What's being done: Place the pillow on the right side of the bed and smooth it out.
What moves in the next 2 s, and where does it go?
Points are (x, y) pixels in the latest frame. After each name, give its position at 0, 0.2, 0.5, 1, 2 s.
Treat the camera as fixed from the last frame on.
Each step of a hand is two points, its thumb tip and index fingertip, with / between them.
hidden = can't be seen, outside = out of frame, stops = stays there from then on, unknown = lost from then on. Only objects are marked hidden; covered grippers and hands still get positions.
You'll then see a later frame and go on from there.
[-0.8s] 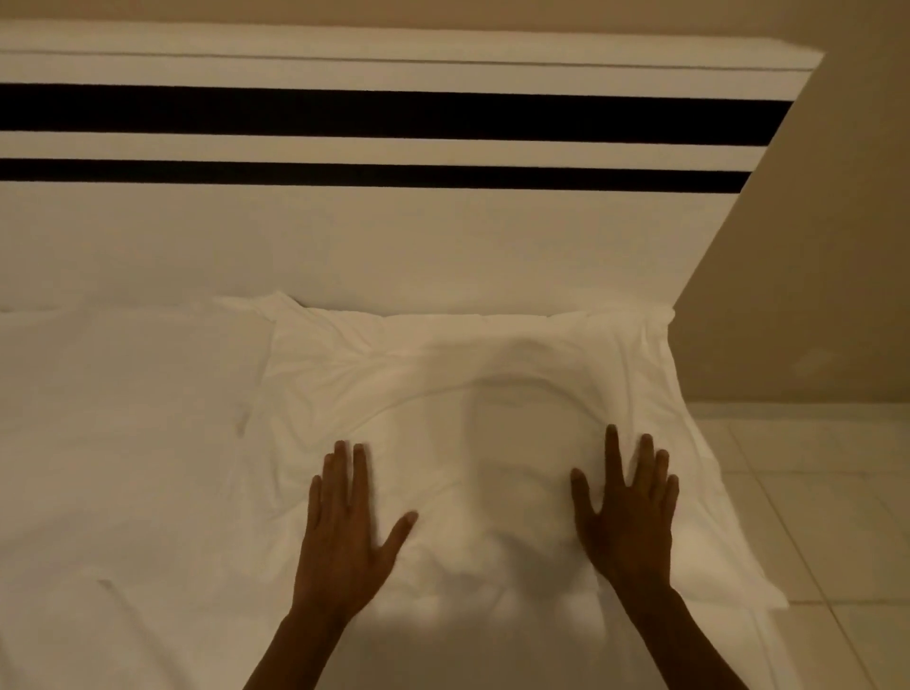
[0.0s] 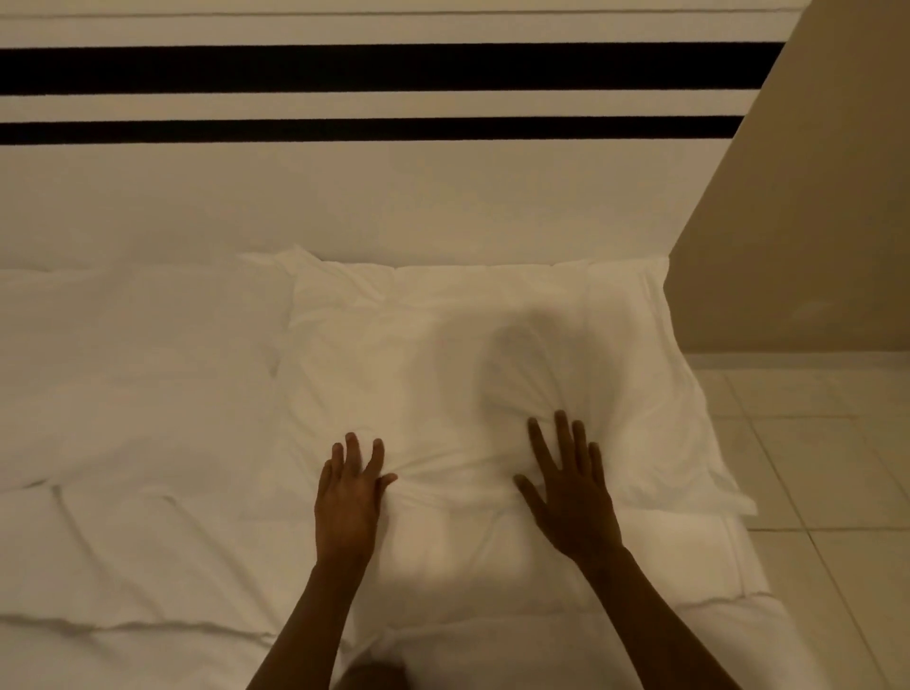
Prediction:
left hand: (385, 474)/(373, 450) (374, 484)/(379, 466) (413, 418)/(397, 391) (386, 401)/(365, 362) (422, 373)/(415, 338)
right hand: (520, 475)/(541, 421) (533, 481)/(549, 435) (543, 399)/(560, 366) (548, 390)/(570, 348) (503, 370)/(515, 334)

